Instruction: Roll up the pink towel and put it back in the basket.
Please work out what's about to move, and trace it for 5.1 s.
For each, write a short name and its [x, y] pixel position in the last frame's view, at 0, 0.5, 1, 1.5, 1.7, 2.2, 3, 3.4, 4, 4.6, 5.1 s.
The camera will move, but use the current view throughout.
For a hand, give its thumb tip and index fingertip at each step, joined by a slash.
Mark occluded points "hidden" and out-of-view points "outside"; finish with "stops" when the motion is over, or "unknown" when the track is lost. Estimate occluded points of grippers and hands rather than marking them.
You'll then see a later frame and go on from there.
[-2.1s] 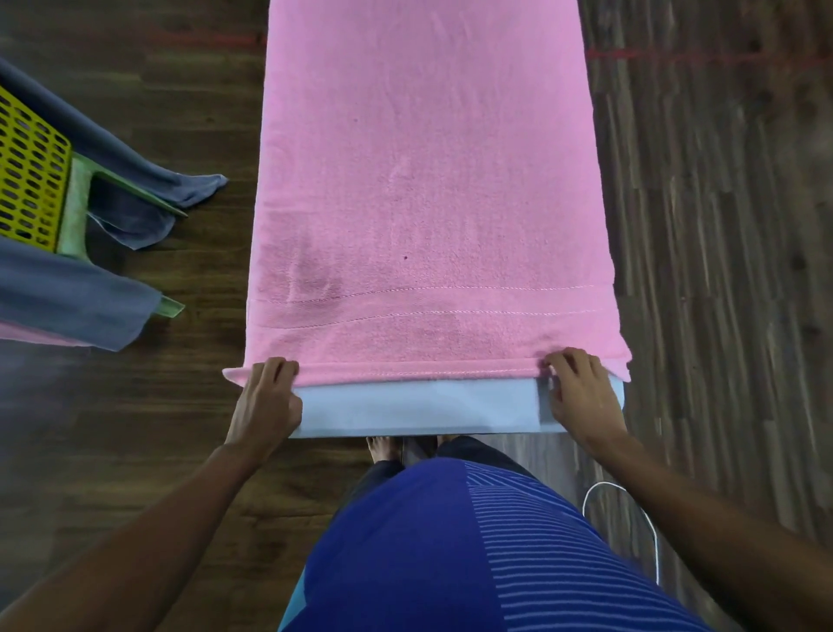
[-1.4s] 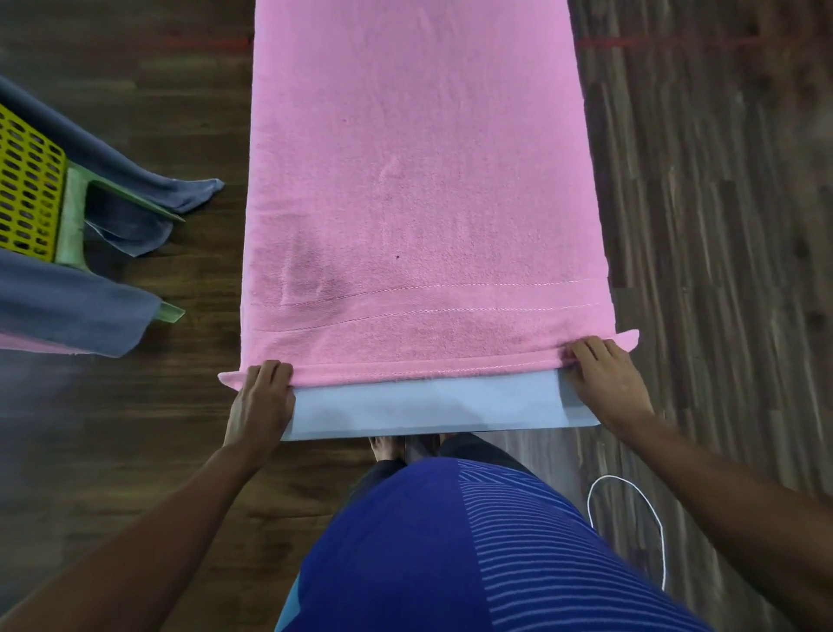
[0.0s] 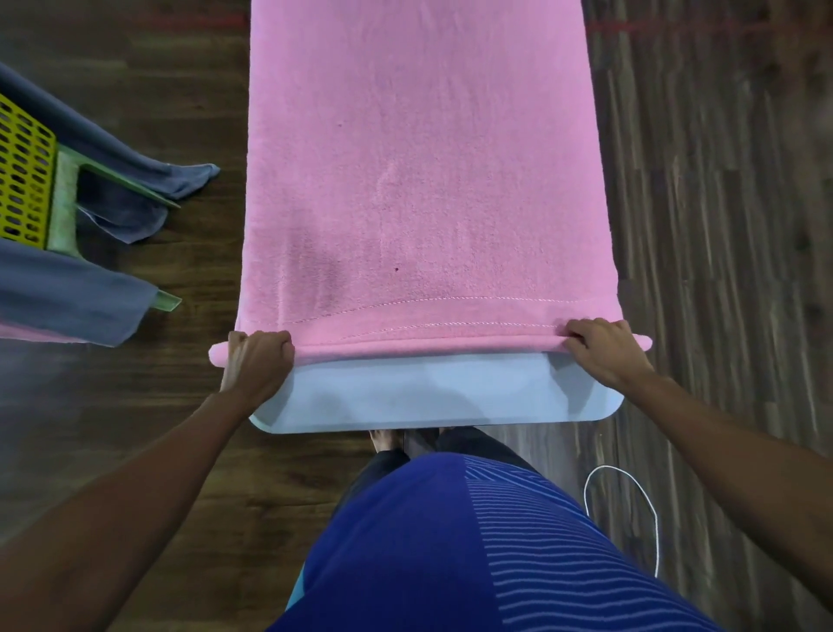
pink towel: [423, 180] [425, 180] [424, 179] [425, 161] [425, 161] [423, 147] [422, 142] [421, 138] [422, 120] [422, 111] [419, 112]
left hand: [280, 340]/[278, 359] [284, 371]/[284, 346] [276, 340]/[274, 338] [288, 358]/[292, 346] [287, 340]/[283, 354] [301, 357]/[303, 334] [291, 341]/[298, 323] [287, 322]/[289, 313] [301, 315]/[297, 327] [298, 333]/[299, 316] [304, 332]/[306, 307]
right hand: [572, 336]/[566, 336] [572, 348]/[567, 332] [568, 329]/[563, 324] [561, 331]/[557, 327] [555, 328]/[552, 330] [557, 340]/[553, 327] [552, 331]/[546, 310] [554, 315]/[558, 306] [544, 312]/[546, 319] [543, 320]/[540, 305] [543, 327]/[537, 304]

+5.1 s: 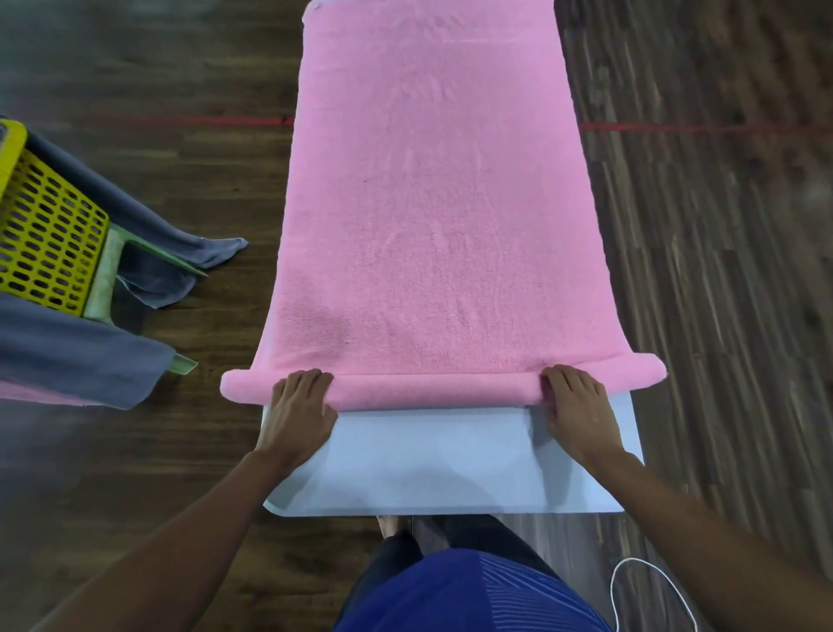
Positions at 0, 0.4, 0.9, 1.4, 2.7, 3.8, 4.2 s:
pink towel: [437, 212] [439, 218] [439, 216] [439, 224] [439, 237] [437, 238] [439, 247]
left hand: [321, 409]/[324, 384] [321, 388]/[319, 384] [315, 401]/[322, 375] [315, 379]/[319, 370] [322, 374]/[320, 370] [319, 370]/[321, 351] [329, 365]/[323, 356]
right hand: [557, 409]/[550, 386] [547, 390]/[550, 385] [558, 394]/[550, 376] [560, 369]/[559, 373] [548, 371]/[548, 364] [544, 353]/[544, 349] [541, 357]/[542, 351]

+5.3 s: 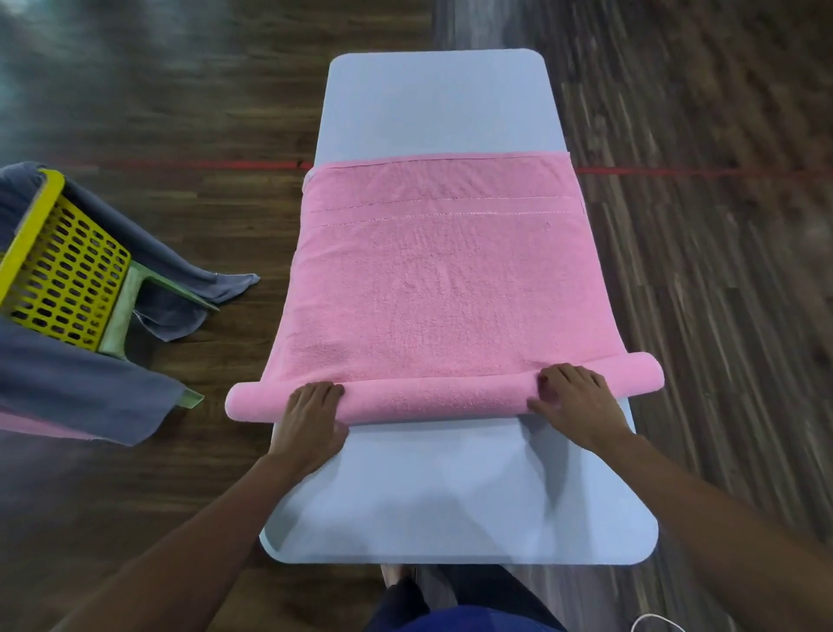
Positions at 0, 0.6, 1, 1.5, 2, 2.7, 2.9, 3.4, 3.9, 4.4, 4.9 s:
pink towel: [442, 306] [443, 315] [442, 320] [445, 339] [445, 349] [445, 365] [446, 365] [444, 387] [442, 381] [441, 393] [438, 395]
left hand: [332, 432]/[335, 401] [321, 404]/[328, 386] [334, 406]/[333, 391] [336, 435]/[337, 401] [327, 401]/[332, 386] [327, 411]/[333, 386] [340, 422]/[338, 395] [338, 409]/[335, 391] [338, 428]/[342, 400] [343, 415]/[341, 400] [345, 408]/[342, 387]
right hand: [537, 405]/[547, 385] [547, 387]/[546, 380] [542, 406]/[539, 384] [528, 422]/[541, 399] [546, 390]/[546, 378] [539, 407]/[539, 378] [537, 410]/[534, 389] [534, 418]/[538, 393] [548, 425]/[535, 393] [545, 395]/[539, 389] [530, 402]/[526, 385]

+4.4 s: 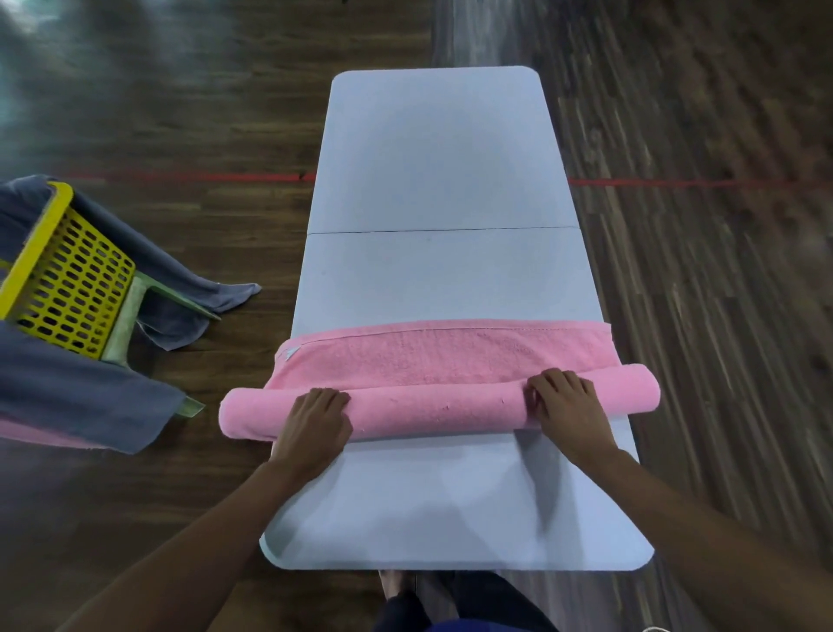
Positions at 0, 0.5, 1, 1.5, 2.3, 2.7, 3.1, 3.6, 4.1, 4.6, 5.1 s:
pink towel: [440, 400] [437, 401] [435, 389] [432, 379] [448, 365] [449, 393] [446, 397] [430, 399] [363, 411] outside outside
left hand: [343, 421]/[341, 406] [345, 415]/[342, 394] [333, 442]/[334, 399] [340, 382]/[332, 360] [424, 383]/[389, 373] [424, 393]/[413, 385] [384, 397]/[392, 392] [373, 437]/[355, 403] [285, 454]/[270, 432] outside outside
right hand: [542, 401]/[536, 396] [527, 408]/[524, 392] [535, 415]/[530, 378] [524, 377]/[533, 355] [476, 380]/[500, 381] [457, 386]/[497, 379] [405, 398]/[489, 376] [411, 418]/[459, 365] [344, 427]/[373, 376] outside/[3, 455] outside

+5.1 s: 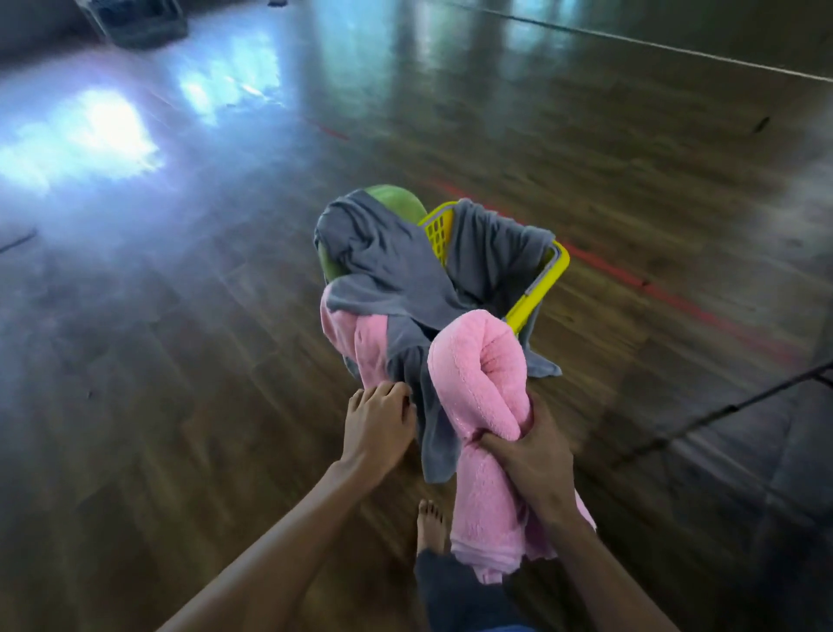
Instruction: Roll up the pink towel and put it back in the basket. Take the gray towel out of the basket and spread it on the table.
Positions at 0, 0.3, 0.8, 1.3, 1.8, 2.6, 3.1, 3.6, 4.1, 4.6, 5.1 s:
pink towel: [492, 437] [469, 313] [465, 268] [470, 317] [469, 310] [450, 284] stops
gray towel: [384, 261] [384, 261] [384, 261] [371, 282] [372, 268] [372, 237] [368, 230] [363, 221] [358, 212] [362, 222] [364, 221]
left hand: [407, 398]/[409, 397] [404, 295]/[405, 298] [431, 264]/[432, 267] [423, 328]/[434, 314] [431, 309]/[436, 301] [363, 298]/[364, 298] [365, 277]/[370, 276] [371, 263]/[375, 261] [374, 243]/[379, 245] [365, 234]/[368, 239] [376, 236]/[385, 245]
right hand: [473, 428]/[511, 389] [459, 306]/[500, 289] [458, 264]/[498, 268] [463, 319]/[501, 324] [458, 315]/[482, 324] [389, 309]/[394, 311] [381, 295]/[398, 282] [387, 280]/[386, 277] [380, 263]/[379, 269] [399, 304]/[407, 310] [398, 292]/[400, 298]

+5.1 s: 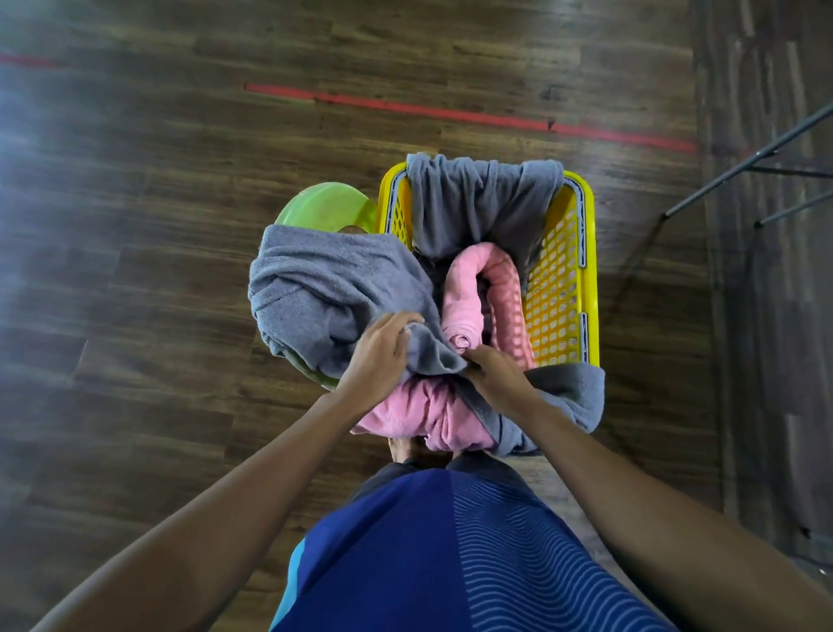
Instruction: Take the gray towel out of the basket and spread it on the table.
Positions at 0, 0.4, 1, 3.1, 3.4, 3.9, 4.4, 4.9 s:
pink towel: [484, 300] [484, 300] [473, 294] hidden [501, 298] [504, 312] stops
gray towel: [345, 297] [344, 296] [339, 299] [346, 303] [348, 301] [351, 303] [333, 307] [325, 325]
left hand: [406, 329]/[417, 327] [438, 366]/[430, 359] [428, 357]/[424, 353] [433, 362]/[427, 366] [435, 359]/[427, 359] [394, 377]/[403, 369] [350, 335]/[358, 313] [371, 310]/[353, 325]
right hand: [460, 368]/[460, 370] [454, 366]/[455, 365] [448, 322]/[468, 324] unknown

